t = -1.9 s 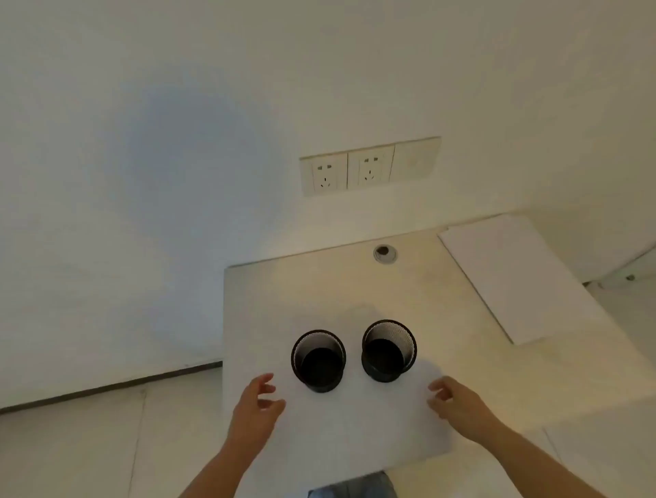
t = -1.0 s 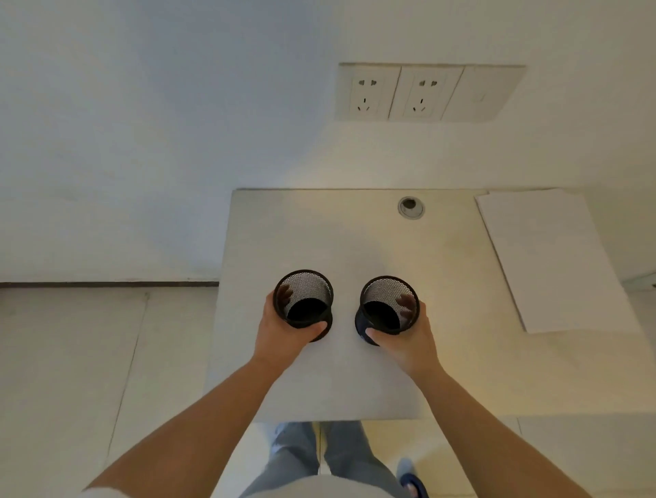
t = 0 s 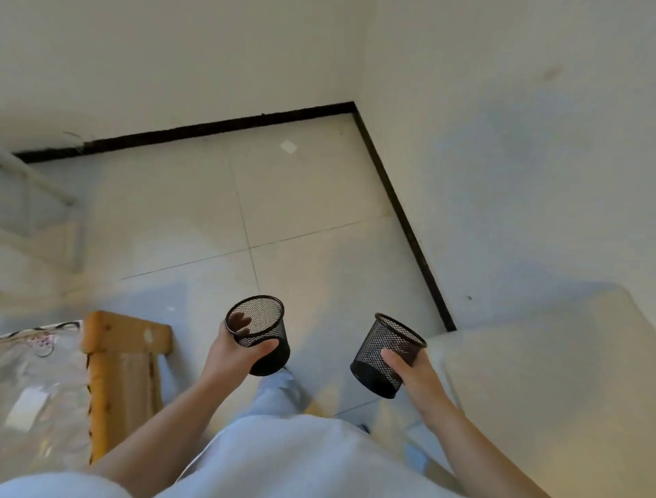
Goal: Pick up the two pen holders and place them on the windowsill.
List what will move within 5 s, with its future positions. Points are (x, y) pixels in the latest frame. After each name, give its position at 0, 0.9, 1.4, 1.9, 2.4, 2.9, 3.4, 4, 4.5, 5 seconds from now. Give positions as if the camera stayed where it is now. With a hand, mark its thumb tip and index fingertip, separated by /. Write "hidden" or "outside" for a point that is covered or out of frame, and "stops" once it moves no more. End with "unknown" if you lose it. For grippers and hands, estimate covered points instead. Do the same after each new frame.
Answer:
black mesh pen holder: (258, 334) (40, 194) outside outside outside outside outside outside outside outside
black mesh pen holder: (387, 355) (172, 145) (63, 65) outside outside outside outside outside outside outside
left hand: (275, 344)/(249, 316) (58, 187)/(24, 188) outside outside outside outside outside outside outside outside
right hand: (381, 354)/(388, 340) (154, 133)/(168, 138) (37, 54)/(55, 56) outside outside outside outside outside outside outside

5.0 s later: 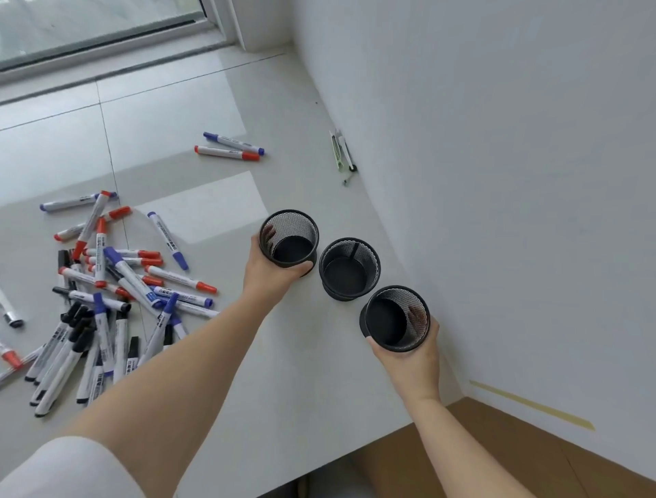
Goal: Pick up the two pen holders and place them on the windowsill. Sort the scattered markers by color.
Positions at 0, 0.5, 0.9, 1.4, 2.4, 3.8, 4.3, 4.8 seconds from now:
bunch of black markers: (59, 358) (59, 358) (59, 358) (59, 358) (44, 342) (112, 357) (104, 374) (101, 382)
bunch of black markers: (106, 375) (106, 375) (106, 375) (106, 375) (98, 366) (170, 365) (185, 370) (183, 392)
left hand: (312, 264)/(273, 229) (303, 272)/(255, 234) (183, 350)/(183, 334) (6, 421)/(14, 409) (49, 353)/(40, 351) (113, 363)/(90, 356) (99, 387)/(84, 383) (94, 402)/(80, 401)
right hand: (365, 339)/(409, 311) (363, 342)/(401, 314) (307, 385)/(315, 365) (95, 404)/(90, 392) (89, 350)/(74, 362) (143, 375)/(176, 345) (163, 384)/(202, 360) (178, 401)/(192, 405)

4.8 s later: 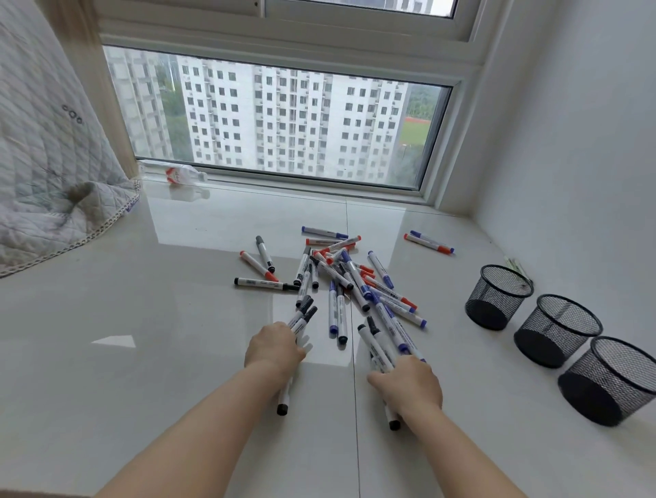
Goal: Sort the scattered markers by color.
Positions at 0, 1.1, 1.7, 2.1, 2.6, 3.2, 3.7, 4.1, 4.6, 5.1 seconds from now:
bunch of black markers: (293, 340) (130, 373) (136, 372) (141, 370) (103, 367) stops
bunch of black markers: (384, 365) (155, 357) (146, 366) (151, 367) (145, 362) stops
bunch of black markers: hidden hidden hidden hidden hidden (289, 270) (289, 269) (286, 263) (283, 256) (287, 246)
bunch of black markers: hidden hidden hidden hidden hidden (309, 281) (312, 282) (312, 275) (308, 265) (309, 261)
left hand: (298, 341)/(283, 338) (129, 362)/(97, 329) (128, 357)/(102, 326) (123, 356)/(103, 326) (153, 306)/(146, 282) (276, 254)/(268, 241) (307, 261)/(278, 248) (306, 261)/(279, 245) (288, 246)/(278, 239) (284, 247)/(282, 240)
right hand: (375, 372)/(392, 378) (156, 356)/(185, 319) (145, 350)/(163, 323) (149, 347)/(165, 319) (216, 319)/(216, 306) (323, 283)/(317, 278) (303, 274)/(323, 263) (298, 277)/(324, 258) (301, 267)/(316, 259) (309, 264)/(319, 257)

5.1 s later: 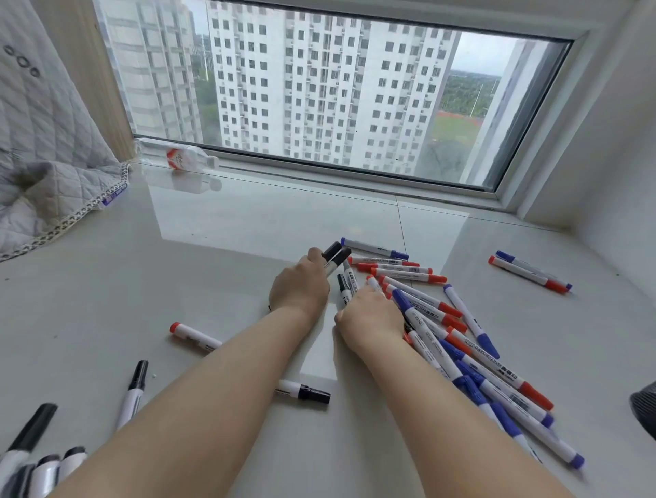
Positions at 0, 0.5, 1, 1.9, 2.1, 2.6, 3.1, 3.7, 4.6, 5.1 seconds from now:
bunch of black markers: (320, 270) (318, 242) (289, 363) (306, 425) (269, 497) outside outside outside outside outside
bunch of black markers: (353, 296) (373, 283) (434, 286) (447, 402) (407, 453) outside outside outside outside outside
black-capped marker: hidden hidden hidden hidden (445, 378) (445, 378) (445, 378) (445, 378) (433, 357) (392, 417)
left hand: (315, 271)/(313, 260) (328, 244)/(317, 245) (298, 382)/(281, 367) (318, 416)/(304, 424) (281, 483)/(270, 491) outside/(119, 457) outside/(155, 458) outside/(143, 427) (384, 399)/(363, 347) (331, 433)/(331, 398)
right hand: (352, 303)/(367, 288) (359, 293)/(365, 303) (414, 294)/(418, 297) (441, 412)/(463, 428) (390, 457)/(412, 487) outside outside/(212, 459) outside/(207, 444) (426, 356)/(425, 338) (390, 435)/(386, 395)

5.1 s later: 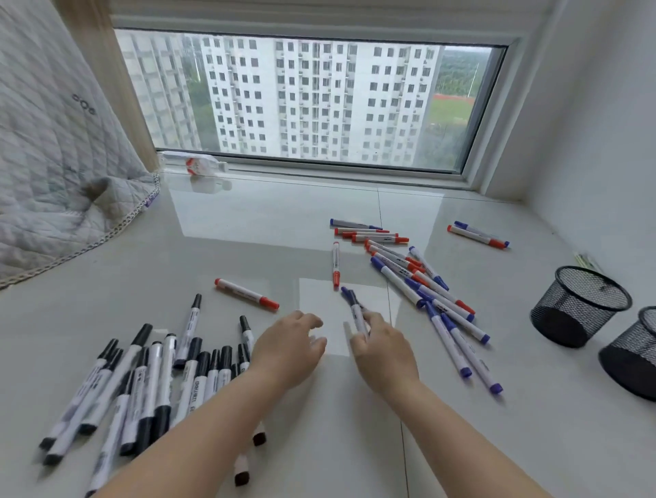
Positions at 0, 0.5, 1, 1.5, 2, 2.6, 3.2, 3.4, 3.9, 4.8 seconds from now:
black-capped marker: (359, 318) (269, 379) (274, 390) stops
bunch of red markers: (247, 294) (247, 294) (263, 282) (296, 252) (330, 229) (367, 230) (371, 209) (377, 247) (372, 413) (378, 434)
bunch of red markers: (420, 277) (420, 277) (420, 277) (398, 258) (389, 254) (387, 258) (422, 223) (448, 252) (415, 418) (403, 434)
left hand: (323, 329)/(323, 315) (217, 315)/(221, 311) (280, 277)/(263, 276) (304, 248)/(287, 241) (333, 226)/(327, 233) (371, 232)/(366, 233) (379, 213)/(363, 217) (399, 243)/(391, 258) (388, 389)/(377, 405) (391, 413)/(373, 369)
right hand: (358, 328)/(358, 311) (268, 375)/(275, 361) (342, 299)/(340, 290) (393, 249)/(393, 245) (379, 256)/(386, 248) (384, 252)/(385, 250) (414, 221)/(421, 224) (437, 218)/(424, 227) (413, 402)/(407, 414) (418, 420)/(416, 382)

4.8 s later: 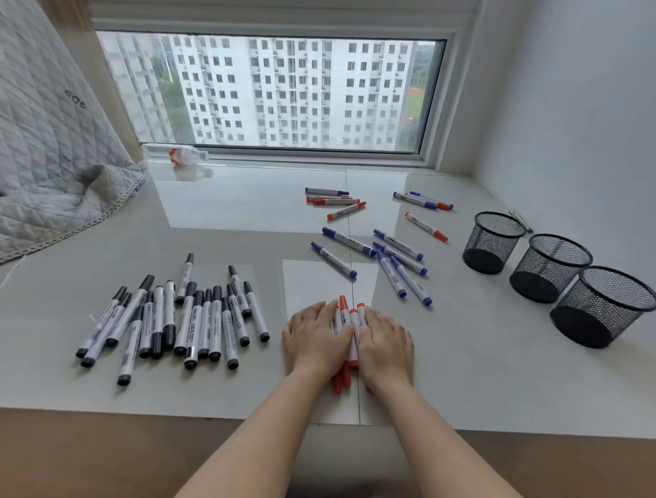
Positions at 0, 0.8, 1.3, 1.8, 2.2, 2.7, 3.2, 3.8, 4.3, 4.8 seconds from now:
bunch of red markers: (336, 205) (336, 205) (340, 205) (344, 205) (344, 203) (344, 189) (323, 265) (312, 342) (307, 338) (309, 346)
bunch of red markers: (426, 227) (418, 217) (424, 196) (425, 199) (428, 196) (396, 197) (413, 297) (393, 359) (376, 352) (371, 350)
left hand: (346, 319)/(334, 294) (342, 203)/(332, 195) (359, 209)/(343, 197) (359, 202)/(346, 198) (353, 201)/(343, 198) (346, 193)/(342, 189) (338, 257)/(323, 247) (322, 330)/(314, 296) (330, 318)/(310, 296) (332, 306)/(313, 283)
right hand: (366, 321)/(367, 300) (410, 216)/(413, 213) (419, 200)/(421, 202) (414, 199)/(422, 200) (416, 193)/(424, 193) (389, 194)/(387, 190) (389, 268)/(394, 272) (379, 329)/(386, 302) (360, 323)/(371, 299) (369, 304)/(376, 289)

